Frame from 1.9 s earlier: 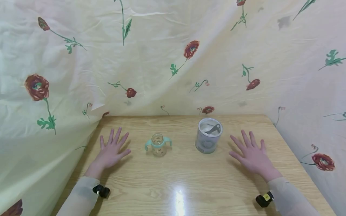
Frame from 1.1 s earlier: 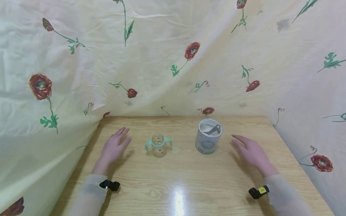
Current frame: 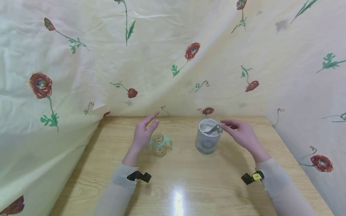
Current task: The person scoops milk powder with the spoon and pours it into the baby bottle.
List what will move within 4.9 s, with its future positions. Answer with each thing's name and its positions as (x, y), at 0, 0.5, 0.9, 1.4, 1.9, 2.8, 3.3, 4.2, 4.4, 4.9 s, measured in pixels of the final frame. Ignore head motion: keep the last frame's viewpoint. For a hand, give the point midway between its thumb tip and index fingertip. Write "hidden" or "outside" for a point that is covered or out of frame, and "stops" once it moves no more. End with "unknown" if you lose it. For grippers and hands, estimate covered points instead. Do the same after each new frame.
left hand: (164, 117) (196, 124) (207, 129) (210, 131) stops
right hand: (227, 124) (224, 126) (224, 127) (221, 126) (215, 129) (216, 128) (210, 131) (213, 129) (216, 128) (217, 128)

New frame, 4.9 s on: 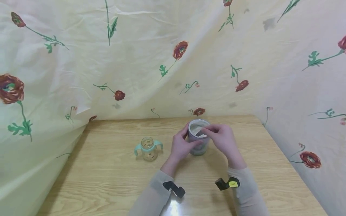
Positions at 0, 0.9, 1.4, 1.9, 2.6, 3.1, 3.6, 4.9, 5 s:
metal measuring spoon: (200, 133) (205, 130) (208, 128) stops
right hand: (208, 130) (222, 131) (224, 129) stops

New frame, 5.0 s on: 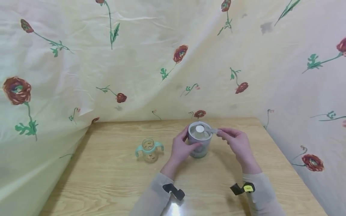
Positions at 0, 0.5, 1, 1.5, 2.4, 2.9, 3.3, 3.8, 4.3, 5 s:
metal measuring spoon: (207, 130) (207, 129) (207, 130) (205, 130) (206, 130) (205, 127) (199, 125) (187, 127) (163, 134) (158, 140)
left hand: (202, 133) (203, 133) (202, 134) (202, 134) (199, 132) (182, 130) (161, 133) (152, 140) (152, 145) (154, 146)
right hand: (225, 130) (225, 130) (224, 131) (222, 131) (223, 130) (222, 129) (217, 129) (206, 130) (181, 137) (175, 142)

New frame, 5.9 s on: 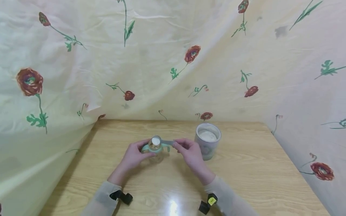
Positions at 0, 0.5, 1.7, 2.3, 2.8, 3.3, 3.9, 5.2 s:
metal measuring spoon: (163, 142) (163, 144) (162, 145) (162, 145) (162, 146) (162, 146) (163, 144) (199, 125)
left hand: (161, 147) (161, 148) (161, 148) (161, 148) (161, 148) (161, 148) (161, 148) (163, 136)
right hand: (179, 143) (177, 145) (176, 149) (176, 150) (176, 150) (176, 148) (179, 146) (217, 130)

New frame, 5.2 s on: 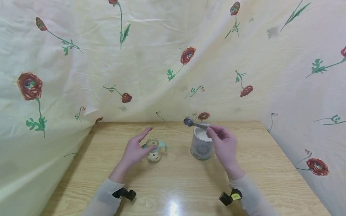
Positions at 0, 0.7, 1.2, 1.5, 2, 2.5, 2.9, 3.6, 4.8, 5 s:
metal measuring spoon: (196, 124) (211, 132) (211, 131) (211, 133) (210, 138) (211, 138) (209, 138) (211, 136) (213, 132) (212, 133)
left hand: (161, 136) (191, 132) (204, 133) (207, 134) stops
right hand: (214, 129) (226, 133) (224, 135) (223, 137) (221, 137) (219, 137) (215, 136) (225, 132) (229, 132) (229, 132)

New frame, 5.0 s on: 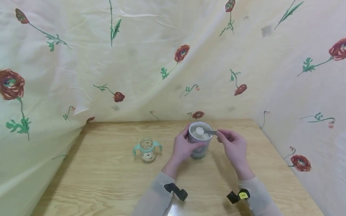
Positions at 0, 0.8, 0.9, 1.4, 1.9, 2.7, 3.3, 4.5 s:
left hand: (203, 133) (203, 133) (203, 133) (203, 133) (203, 133) (204, 132) (203, 132) (188, 130)

